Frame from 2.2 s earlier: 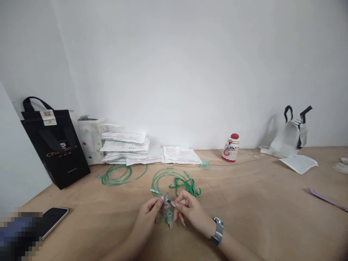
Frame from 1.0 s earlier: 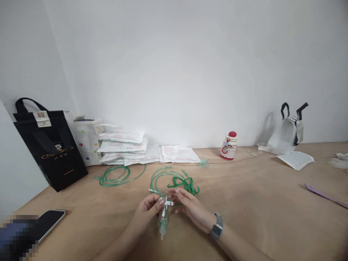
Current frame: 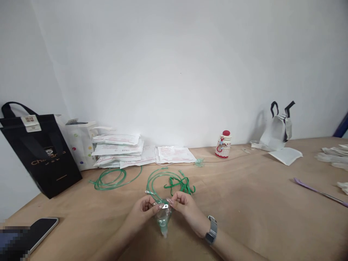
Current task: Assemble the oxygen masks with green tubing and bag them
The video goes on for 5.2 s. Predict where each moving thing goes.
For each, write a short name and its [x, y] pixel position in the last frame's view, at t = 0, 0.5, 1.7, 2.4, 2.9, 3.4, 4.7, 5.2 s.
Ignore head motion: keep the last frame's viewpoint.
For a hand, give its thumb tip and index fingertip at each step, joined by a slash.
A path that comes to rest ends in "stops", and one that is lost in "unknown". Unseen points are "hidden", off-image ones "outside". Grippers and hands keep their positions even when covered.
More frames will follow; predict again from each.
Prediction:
clear oxygen mask with metal nose clip: [163, 216] [163, 217] [165, 217] [168, 220] [165, 222] [167, 225] [166, 220] [165, 225]
left hand: [163, 204]/[156, 210] [161, 204]/[154, 209] [164, 206]/[156, 211] [168, 209]/[163, 215] [167, 210]/[158, 215] [168, 211]/[159, 216] [164, 203]/[161, 213] [164, 204]/[162, 213]

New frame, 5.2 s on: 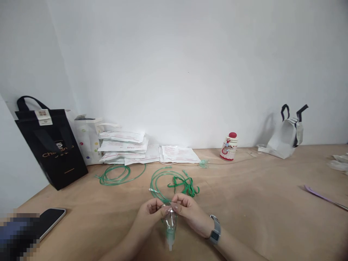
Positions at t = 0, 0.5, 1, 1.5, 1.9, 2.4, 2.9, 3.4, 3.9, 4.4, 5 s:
clear oxygen mask with metal nose clip: [170, 224] [171, 223] [170, 222] [167, 225] [168, 232] [173, 228] [170, 225] [171, 219] [169, 214] [169, 213] [167, 218]
left hand: [169, 203]/[166, 211] [167, 202]/[166, 214] [168, 202]/[168, 217] [169, 207]/[163, 218] [168, 209]/[165, 218] [170, 208]/[169, 215] [167, 203]/[166, 212] [169, 203]/[168, 212] [164, 200]/[164, 208] [166, 201]/[162, 210] [166, 206]/[164, 212]
right hand: [172, 204]/[174, 207] [172, 209]/[175, 207] [171, 211]/[177, 207] [169, 213]/[173, 216] [170, 218]/[174, 218] [173, 212]/[176, 214] [175, 204]/[173, 210] [174, 203]/[175, 207] [178, 198]/[177, 202] [178, 195]/[179, 205] [172, 215]/[175, 210]

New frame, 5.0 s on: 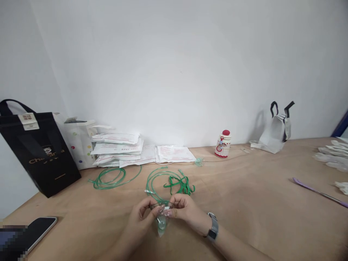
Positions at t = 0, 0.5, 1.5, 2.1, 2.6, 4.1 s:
clear oxygen mask with metal nose clip: [162, 219] [166, 222] [162, 188] stops
left hand: [161, 206]/[159, 213] [164, 209]/[166, 215] [162, 172]/[167, 177] [162, 172]/[163, 181] [159, 173]/[162, 181] [154, 168]/[159, 182]
right hand: [166, 216]/[170, 210] [167, 215]/[172, 212] [165, 159]/[167, 173] [168, 163]/[170, 178] [169, 165]/[168, 178] [165, 172]/[164, 173]

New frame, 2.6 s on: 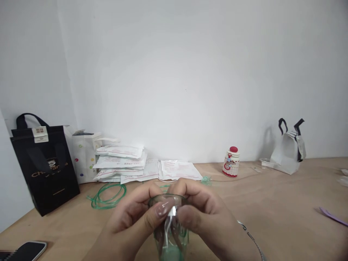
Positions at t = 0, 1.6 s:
right hand: [181, 200]/[179, 214] [175, 206]/[173, 205]

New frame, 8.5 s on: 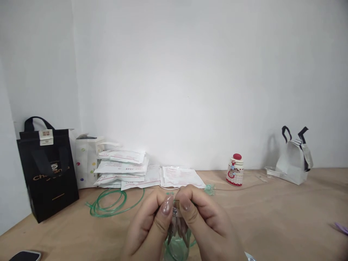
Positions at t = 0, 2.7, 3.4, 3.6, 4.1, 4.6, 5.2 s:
clear oxygen mask with metal nose clip: [176, 232] [190, 248] [185, 226] [185, 230] [191, 237] [187, 236] [187, 228]
right hand: [180, 194]/[178, 218] [191, 247]/[200, 236] [196, 193]/[198, 210] [194, 196]/[201, 213] [195, 205]/[202, 221] [193, 202]/[199, 220] [205, 196]/[192, 213]

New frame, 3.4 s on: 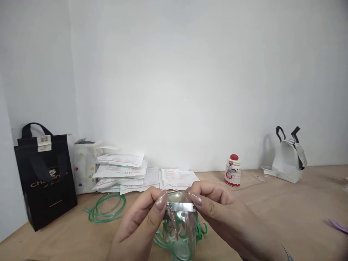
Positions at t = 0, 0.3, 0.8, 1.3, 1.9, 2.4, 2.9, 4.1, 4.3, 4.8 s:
clear oxygen mask with metal nose clip: [179, 225] [180, 229] [186, 236] [182, 235] [181, 226] [161, 231] [145, 238] outside outside outside
green elastic strap: [200, 231] [200, 231] [200, 231] [200, 231] [200, 231] [200, 231] [179, 220] outside [180, 255] [176, 260]
right hand: [190, 194]/[193, 210] [189, 197]/[195, 213] [189, 205]/[197, 220] [187, 202]/[193, 219] [197, 196]/[185, 212] [183, 188]/[180, 197] [181, 227]/[183, 231] [177, 220]/[170, 215] [188, 209]/[186, 204] [176, 225]/[177, 243]

